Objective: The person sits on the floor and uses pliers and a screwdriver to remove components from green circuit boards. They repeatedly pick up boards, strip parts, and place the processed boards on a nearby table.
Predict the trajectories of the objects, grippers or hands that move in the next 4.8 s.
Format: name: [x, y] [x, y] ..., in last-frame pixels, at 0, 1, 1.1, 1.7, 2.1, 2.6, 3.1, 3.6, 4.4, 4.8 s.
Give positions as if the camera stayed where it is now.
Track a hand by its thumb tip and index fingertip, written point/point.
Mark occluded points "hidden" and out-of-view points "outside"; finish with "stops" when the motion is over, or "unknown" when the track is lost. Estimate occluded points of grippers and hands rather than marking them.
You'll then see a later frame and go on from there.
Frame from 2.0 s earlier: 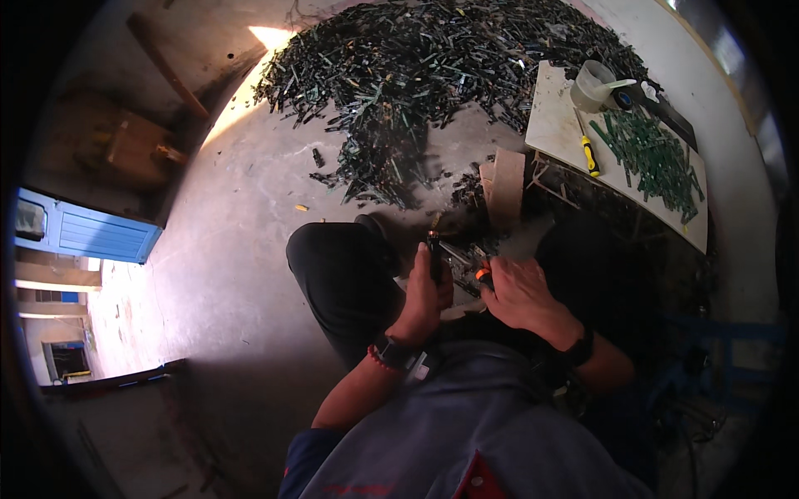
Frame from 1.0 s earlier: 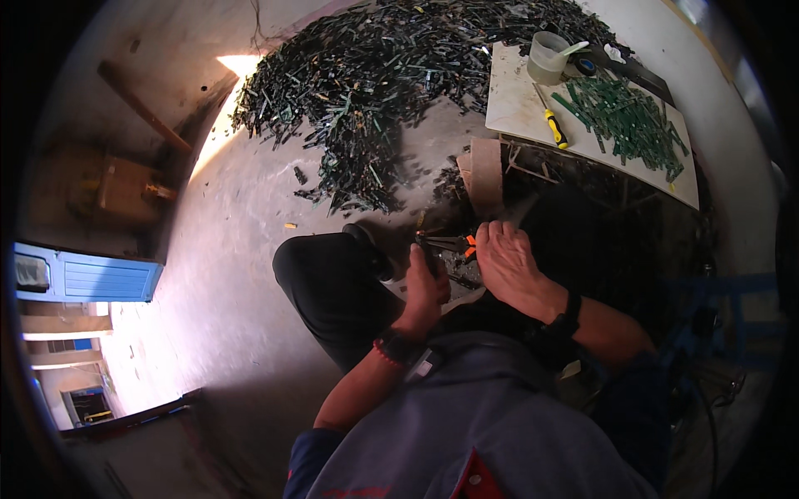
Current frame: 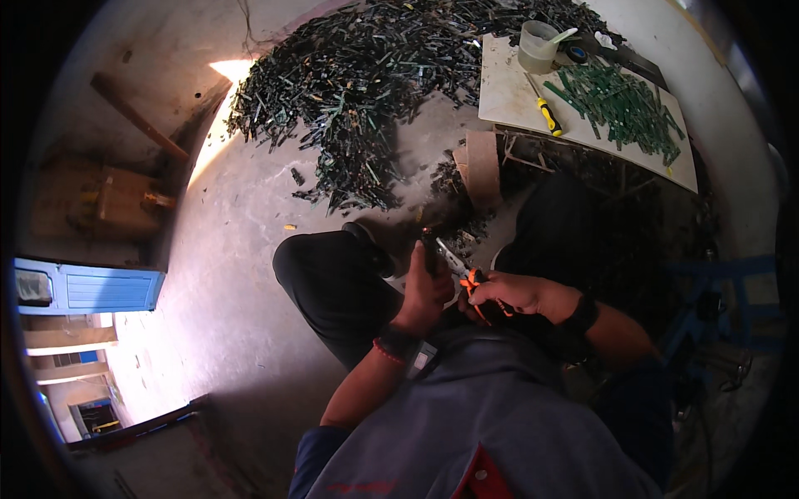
orange-handled needle-nose pliers: [471, 279] [466, 277] [466, 277] [485, 251] [480, 284] [466, 284] [471, 277] [473, 285] [465, 287] [461, 282]
left hand: [420, 242]/[436, 269] [429, 240]/[458, 254] [429, 240]/[456, 251] [433, 244]/[442, 279] [428, 243]/[441, 277] [429, 244]/[444, 277] [430, 247]/[439, 280] [433, 245]/[448, 280] [425, 246]/[444, 265] [421, 246]/[439, 275]
right hand: [472, 298]/[466, 307] [467, 285]/[458, 303] [466, 285]/[459, 303] [483, 266]/[486, 281] [483, 300]/[469, 313] [471, 298]/[458, 316] [473, 287]/[467, 311] [480, 292]/[470, 308] [472, 304]/[461, 319] [467, 293]/[452, 312]

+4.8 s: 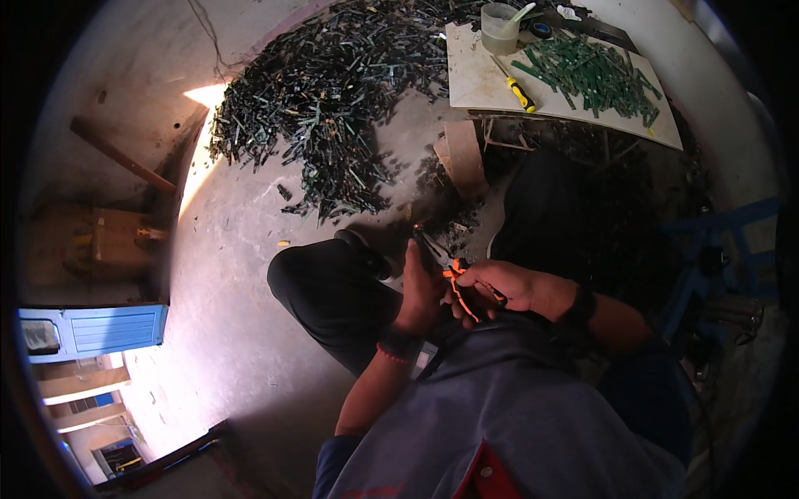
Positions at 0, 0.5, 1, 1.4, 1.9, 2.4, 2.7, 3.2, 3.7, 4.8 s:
orange-handled needle-nose pliers: [454, 271] [455, 266] [462, 259] [458, 269] [456, 264] [459, 259] [459, 262] [462, 246] [473, 260] [465, 264]
left hand: [410, 241]/[433, 268] [410, 239]/[430, 267] [413, 240]/[428, 271] [413, 239]/[429, 270] [411, 239]/[428, 268] [422, 243]/[434, 261] [432, 253]/[433, 260] [411, 231]/[433, 256] [416, 236]/[430, 268] [419, 239]/[432, 270]
right hand: [462, 281]/[450, 303] [461, 276]/[454, 295] [471, 278]/[473, 284] [468, 284]/[467, 302] [465, 275]/[457, 297] [468, 267]/[463, 293] [467, 271]/[465, 292] [474, 261]/[480, 253] [482, 277]/[483, 290] [475, 277]/[469, 295]

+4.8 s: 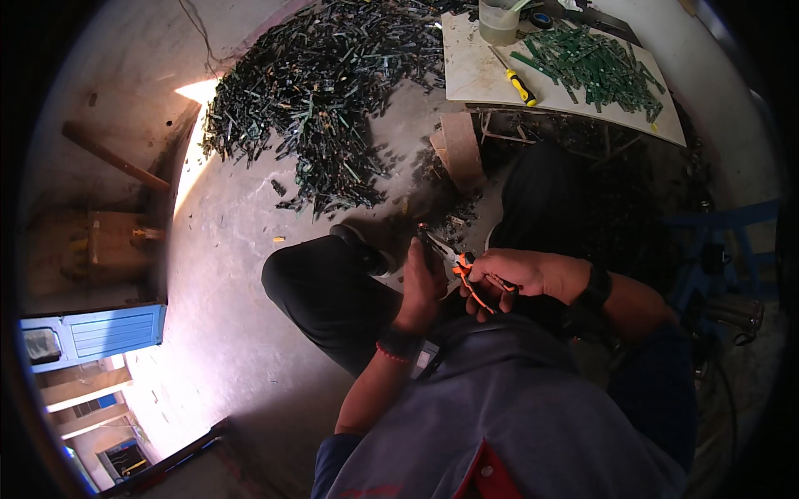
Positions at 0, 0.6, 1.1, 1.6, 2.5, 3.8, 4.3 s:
orange-handled needle-nose pliers: [463, 264] [462, 256] [481, 243] [474, 221] [469, 254] [456, 262] [474, 229]
right hand: [473, 278]/[467, 296] [468, 268]/[467, 286] [486, 256]/[487, 244] [473, 238]/[480, 238] [488, 268]/[494, 260] [458, 278]/[456, 287] [488, 239]/[487, 222]

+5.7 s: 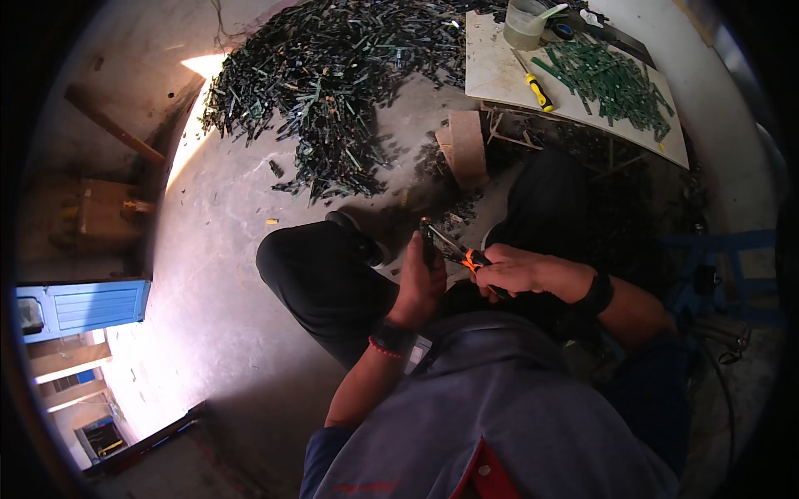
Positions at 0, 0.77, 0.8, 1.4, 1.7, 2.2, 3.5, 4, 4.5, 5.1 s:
orange-handled needle-nose pliers: [471, 259] [455, 247] [456, 247] [469, 239] [478, 223] [478, 228] [462, 197] [483, 230] [481, 236] [467, 249]
narrow dark circuit board: [428, 243] [415, 228] [416, 228] [422, 231] [430, 229] [423, 238] [435, 242] [432, 243] [434, 244] [429, 237]
left hand: [417, 232]/[431, 264] [407, 221]/[424, 245] [407, 222]/[422, 244] [410, 219]/[423, 256] [420, 217]/[435, 256] [412, 229]/[427, 261] [425, 235]/[437, 263] stops
right hand: [481, 284]/[485, 288] [464, 266]/[467, 278] [463, 267]/[464, 278] [477, 252]/[484, 248] [488, 232]/[485, 217] [493, 237]/[499, 230] [451, 213]/[456, 219] [499, 241]/[499, 228] [500, 246]/[504, 235] [469, 267]/[489, 271]

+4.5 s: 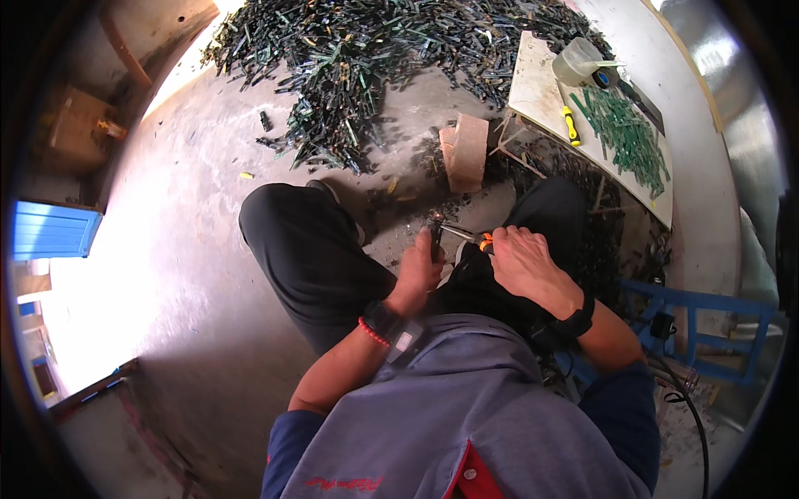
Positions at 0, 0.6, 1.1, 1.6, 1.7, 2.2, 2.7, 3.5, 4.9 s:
orange-handled needle-nose pliers: [483, 241] [467, 250] [461, 252] [475, 234] [471, 248] [497, 232] [501, 232] [489, 225] [481, 266]
narrow dark circuit board: [436, 238] [430, 230] [429, 227] [432, 230] [432, 229] [423, 222] [435, 228] [439, 236] [441, 238]
left hand: [423, 227]/[438, 259] [422, 223]/[432, 257] [421, 219]/[428, 254] [421, 216]/[425, 255] [420, 213]/[424, 253] [413, 209]/[424, 243] [426, 222]/[436, 253] [430, 228]/[444, 255] [432, 226]/[444, 257]
right hand: [500, 255]/[506, 246] [467, 269]/[483, 277] [452, 269]/[461, 279] [482, 248]/[488, 234] [469, 264]/[474, 260] [490, 251]/[491, 252] [511, 246]/[519, 236] [506, 230]/[508, 218] [490, 283]/[471, 290]

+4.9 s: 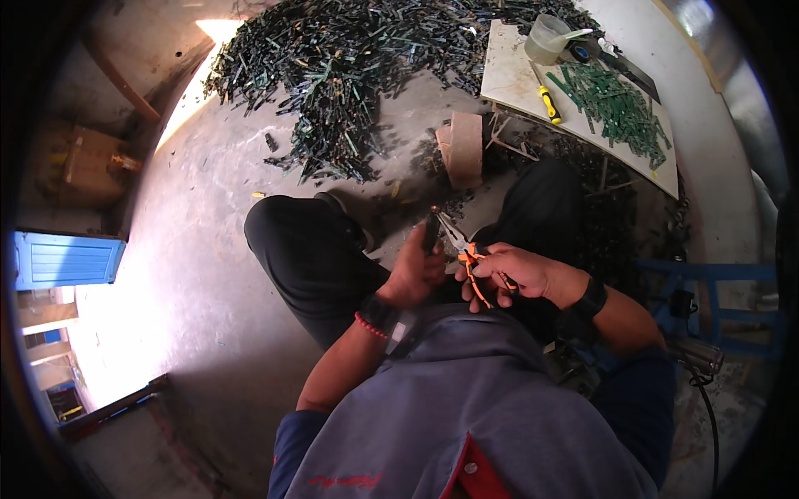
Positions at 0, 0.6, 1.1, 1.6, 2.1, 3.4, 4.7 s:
orange-handled needle-nose pliers: [468, 254] [464, 255] [466, 248] [466, 247] [471, 260] [463, 257] [471, 233]
right hand: [477, 270]/[462, 279] [470, 266]/[461, 282] [474, 258]/[463, 275] [476, 263]/[487, 263] [480, 276]/[473, 285] [470, 273]/[467, 285] [485, 247]/[489, 233]

